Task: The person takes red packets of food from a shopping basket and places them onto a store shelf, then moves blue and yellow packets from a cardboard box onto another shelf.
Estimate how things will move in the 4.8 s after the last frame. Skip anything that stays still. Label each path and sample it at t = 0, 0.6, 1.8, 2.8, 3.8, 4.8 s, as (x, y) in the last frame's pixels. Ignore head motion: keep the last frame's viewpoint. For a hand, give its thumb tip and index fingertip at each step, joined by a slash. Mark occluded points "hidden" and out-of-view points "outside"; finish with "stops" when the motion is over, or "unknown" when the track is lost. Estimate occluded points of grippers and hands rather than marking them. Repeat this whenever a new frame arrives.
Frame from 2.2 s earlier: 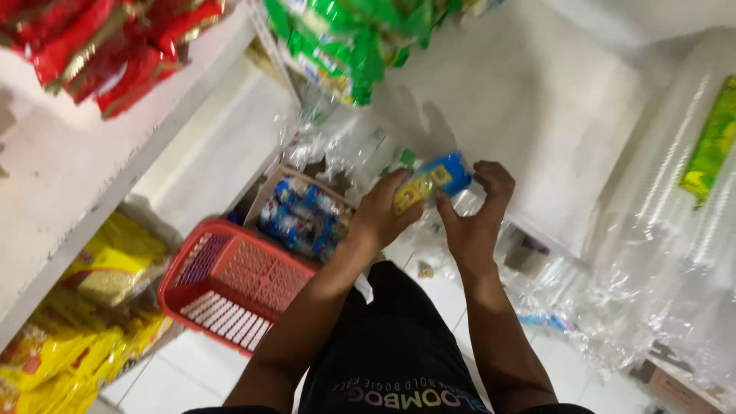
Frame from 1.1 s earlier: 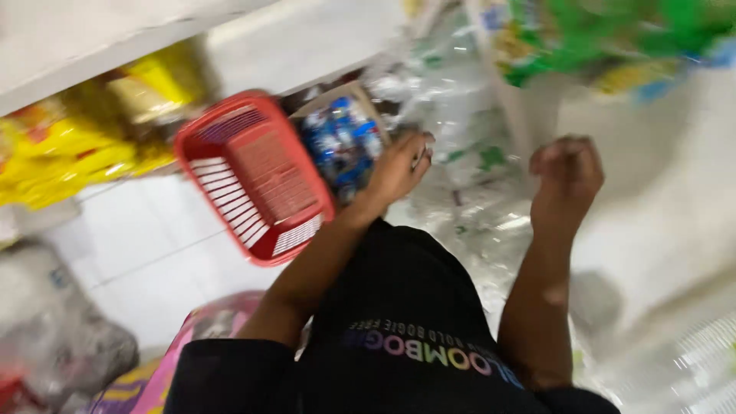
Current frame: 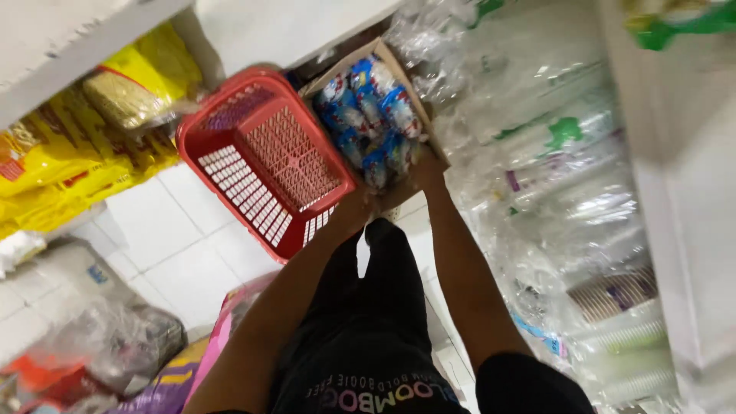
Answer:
blue and yellow packet: (399, 161) (729, 263) outside stops
blue and yellow packet: hidden hidden hidden (392, 165) outside outside
left hand: (375, 202)/(375, 193) (654, 275)/(689, 232) (612, 172)/(642, 148) (395, 178)/(388, 164) outside (471, 188)/(478, 175)
right hand: (412, 157)/(419, 141) (668, 295)/(717, 261) outside (393, 168)/(400, 155) outside (498, 210)/(492, 211)

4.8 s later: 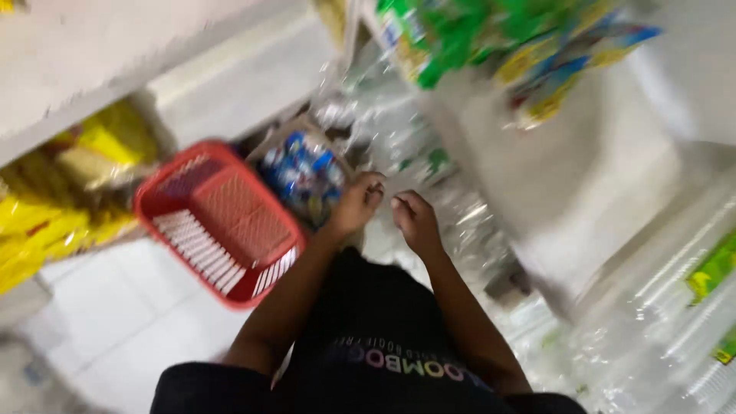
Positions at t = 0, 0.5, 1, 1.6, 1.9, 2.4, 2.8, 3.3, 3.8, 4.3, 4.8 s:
blue and yellow packet: hidden (333, 207) (341, 205) (473, 221) (590, 142) (583, 116) (600, 108) stops
blue and yellow packet: hidden hidden hidden hidden hidden hidden hidden hidden (329, 210) (371, 256) (537, 181)
left hand: (379, 196)/(382, 185) (324, 208)/(324, 203) (332, 211)/(332, 197) (455, 231)/(469, 197) (570, 157)/(578, 149) (539, 141)/(555, 125) (383, 184)/(386, 170) (325, 218)/(325, 212) (335, 207)/(321, 199) (367, 261)/(376, 228) (520, 188)/(550, 162)
right hand: (400, 208)/(398, 212) (341, 208)/(345, 198) (334, 208)/(349, 194) (464, 234)/(492, 218) (576, 151)/(593, 154) (594, 114)/(608, 120) (462, 171)/(457, 171) (324, 218)/(326, 218) (327, 212)/(334, 212) (384, 253)/(386, 248) (516, 193)/(527, 182)

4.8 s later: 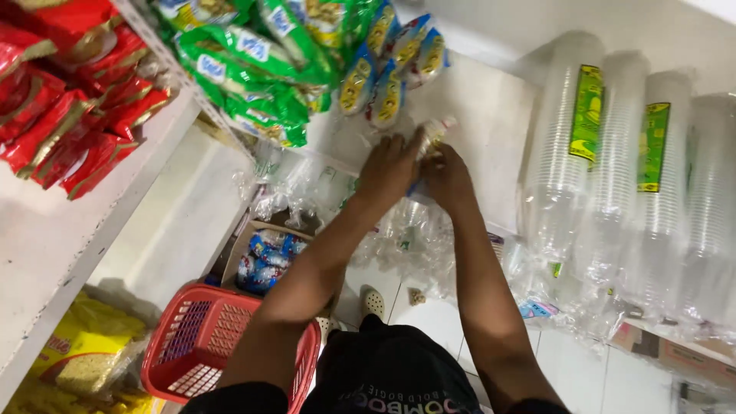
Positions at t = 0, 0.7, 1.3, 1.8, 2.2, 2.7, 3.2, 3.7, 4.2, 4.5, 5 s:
blue and yellow packet: (428, 147) (403, 137) stops
blue and yellow packet: hidden hidden hidden (328, 279) (328, 265) (400, 231) (462, 96) (465, 68) (459, 82) stops
blue and yellow packet: hidden hidden hidden hidden hidden hidden hidden hidden hidden (299, 270) (309, 283)
left hand: (415, 162)/(421, 128) (405, 161)/(392, 120) (333, 284)/(332, 273) (314, 277)/(307, 272) (321, 269)/(311, 263) (387, 242)/(380, 220) (458, 124)/(460, 120) (455, 101)/(467, 78) (323, 242)/(320, 231) (324, 283)/(322, 276) (319, 284)/(311, 279)
right hand: (425, 165)/(429, 151) (423, 143)/(425, 130) (340, 274)/(337, 272) (325, 259)/(325, 250) (322, 272)/(329, 259) (402, 255)/(410, 235) (466, 120)/(482, 104) (465, 86)/(485, 64) (354, 257)/(346, 256) (335, 273)/(332, 270) (313, 288)/(316, 282)

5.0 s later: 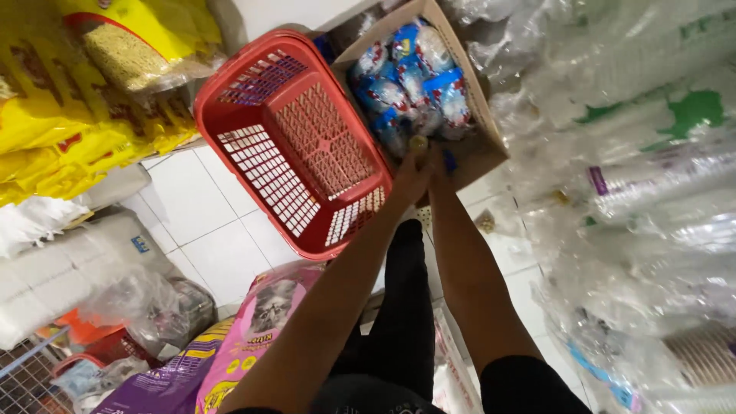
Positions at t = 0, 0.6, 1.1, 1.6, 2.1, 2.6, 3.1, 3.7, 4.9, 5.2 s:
blue and yellow packet: (421, 149) (513, 260) outside outside outside stops
blue and yellow packet: hidden hidden hidden hidden hidden hidden (413, 158) (510, 244) outside outside
left hand: (435, 164)/(428, 148) (507, 262)/(514, 231) outside outside (578, 264)/(611, 248) (407, 176)/(405, 166) (414, 163)/(412, 156) (485, 260)/(497, 229) outside outside
right hand: (414, 152)/(421, 145) (523, 266)/(530, 243) outside outside (615, 289)/(625, 279) (418, 160)/(420, 152) (412, 139)/(413, 129) (483, 271)/(526, 253) outside outside

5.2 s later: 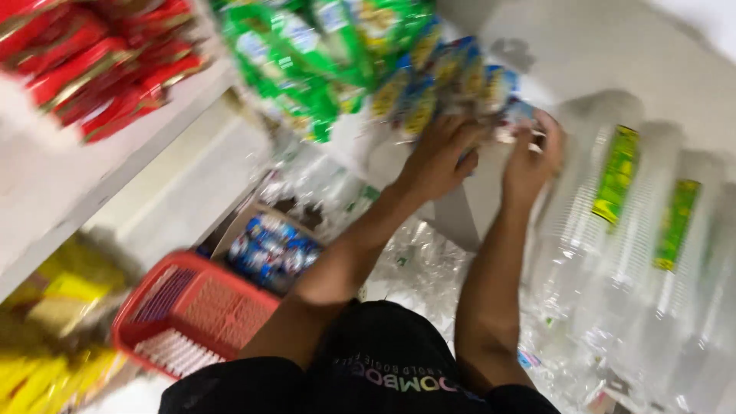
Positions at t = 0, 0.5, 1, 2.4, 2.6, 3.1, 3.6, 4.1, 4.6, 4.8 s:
blue and yellow packet: (519, 120) hidden hidden (576, 175) stops
blue and yellow packet: hidden hidden (305, 256) (464, 249) (502, 230) (504, 179) (545, 201) stops
left hand: (470, 158)/(475, 138) (300, 260)/(287, 246) (284, 243)/(270, 243) (434, 306)/(440, 262) (487, 270)/(500, 249) (503, 200)/(511, 189) (418, 271)/(424, 262) (317, 305)/(314, 302) (305, 272)/(296, 276) (311, 263)/(298, 256)
right hand: (521, 131)/(531, 122) (298, 251)/(297, 253) (289, 247)/(297, 247) (452, 302)/(483, 269) (498, 261)/(531, 244) (516, 198)/(531, 188) (475, 281)/(477, 269) (320, 302)/(321, 298) (305, 271)/(312, 259) (310, 278)/(314, 268)

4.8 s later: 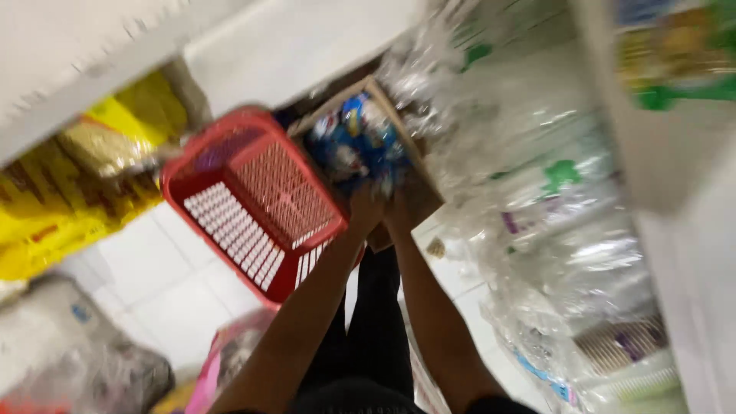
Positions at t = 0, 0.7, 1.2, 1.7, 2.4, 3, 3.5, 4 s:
blue and yellow packet: (383, 182) outside outside outside stops
blue and yellow packet: hidden hidden hidden hidden hidden (352, 192) (467, 274) outside
left hand: (391, 186)/(375, 170) outside outside outside (375, 220)/(372, 212) (366, 216)/(368, 208) (466, 290)/(464, 245) outside
right hand: (380, 200)/(387, 187) outside outside outside (373, 208)/(373, 209) (350, 192)/(351, 176) (485, 300)/(476, 274) outside

